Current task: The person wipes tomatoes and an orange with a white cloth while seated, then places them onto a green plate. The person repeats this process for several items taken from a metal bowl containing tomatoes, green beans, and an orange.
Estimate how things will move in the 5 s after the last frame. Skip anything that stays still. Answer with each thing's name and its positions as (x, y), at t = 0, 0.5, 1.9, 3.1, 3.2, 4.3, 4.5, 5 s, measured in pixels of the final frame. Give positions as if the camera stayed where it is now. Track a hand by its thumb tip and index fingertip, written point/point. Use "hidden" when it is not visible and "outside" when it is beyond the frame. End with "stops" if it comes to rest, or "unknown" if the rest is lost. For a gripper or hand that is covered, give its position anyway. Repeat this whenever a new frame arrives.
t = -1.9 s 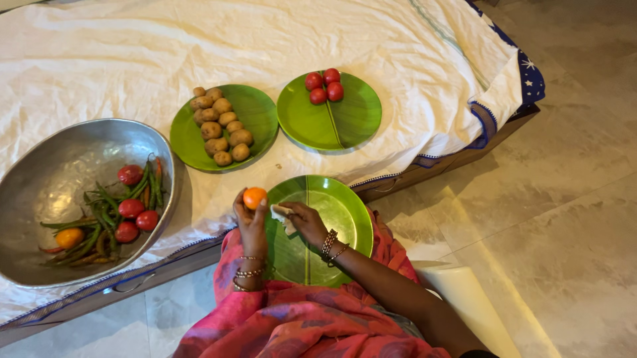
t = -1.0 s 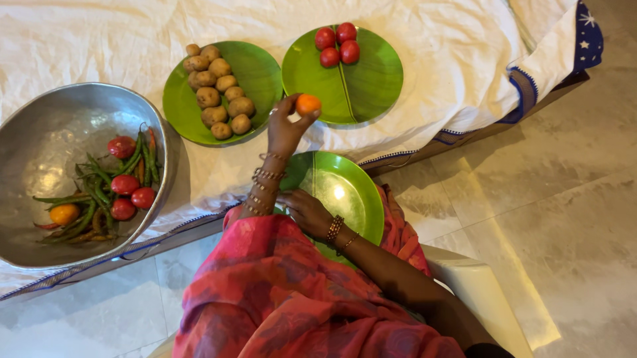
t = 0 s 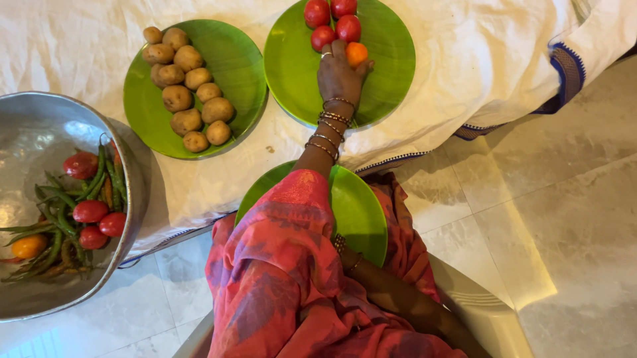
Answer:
red tomato: (81, 165) (81, 165) (81, 165) (79, 103) (115, 98) (299, 206) (298, 198) (303, 199)
white cloth: hidden hidden (283, 206) (279, 211) (283, 207) (312, 179) (306, 188) (316, 174)
left hand: (372, 63)/(345, 47) (362, 86)/(338, 66) (59, 122)/(47, 123) (92, 106)/(80, 90) (132, 110)/(121, 85) (309, 215)/(292, 189) (309, 207)/(288, 183) (310, 212)/(297, 182)
right hand: (297, 238)/(294, 228) (285, 227)/(280, 213) (296, 204)/(277, 195) (293, 210)/(275, 202) (297, 207)/(281, 197) (323, 187)/(310, 173) (317, 194)/(304, 183) (326, 183)/(314, 168)

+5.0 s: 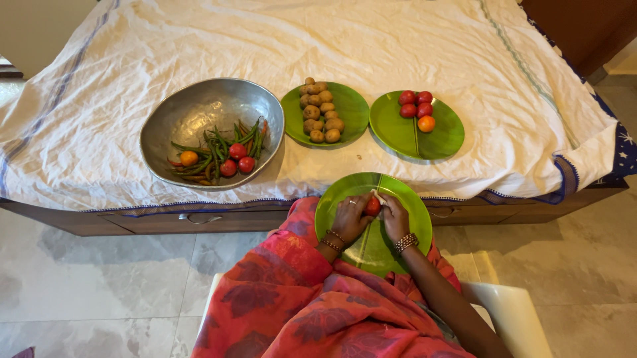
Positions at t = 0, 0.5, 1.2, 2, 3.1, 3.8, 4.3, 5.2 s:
white cloth: (379, 200) (364, 206) (362, 205) (365, 203) (381, 199) (379, 198) (368, 199) (382, 195)
right hand: (385, 209)/(379, 195) (374, 214)/(365, 204) (371, 215)/(361, 204) (376, 212)/(365, 201) (389, 208)/(382, 193) (387, 207)/(380, 193) (379, 209)/(369, 196) (387, 206)/(381, 192)

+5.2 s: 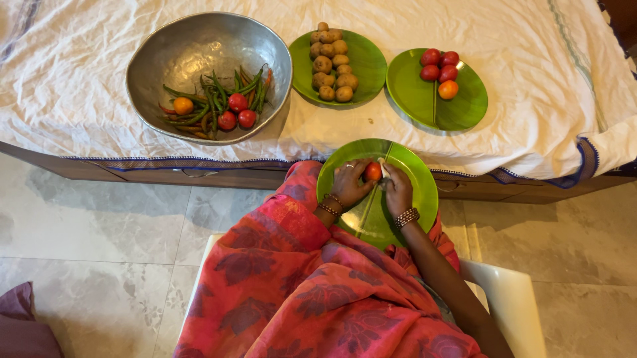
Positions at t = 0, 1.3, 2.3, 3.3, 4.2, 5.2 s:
white cloth: (384, 169) (367, 173) (381, 171) (379, 172) (381, 175) (366, 177)
right hand: (388, 181)/(384, 165) (376, 183)/(367, 170) (387, 182)/(381, 166) (386, 183)/(382, 168) (388, 187)/(383, 170) (376, 189)/(367, 178)

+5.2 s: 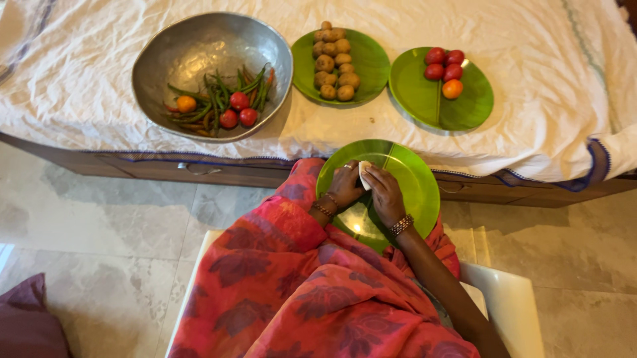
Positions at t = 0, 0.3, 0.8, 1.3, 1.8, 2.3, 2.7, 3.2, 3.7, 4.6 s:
white cloth: (364, 174) (377, 173) (365, 175) (366, 173) (382, 176) (369, 173) (380, 173) (375, 175) stops
right hand: (375, 186)/(365, 174) (383, 185)/(377, 169) (375, 189)/(367, 173) (374, 186)/(368, 170) (387, 185)/(386, 171) (376, 187)/(370, 171) (384, 183)/(381, 169) (381, 188)/(377, 173) stops

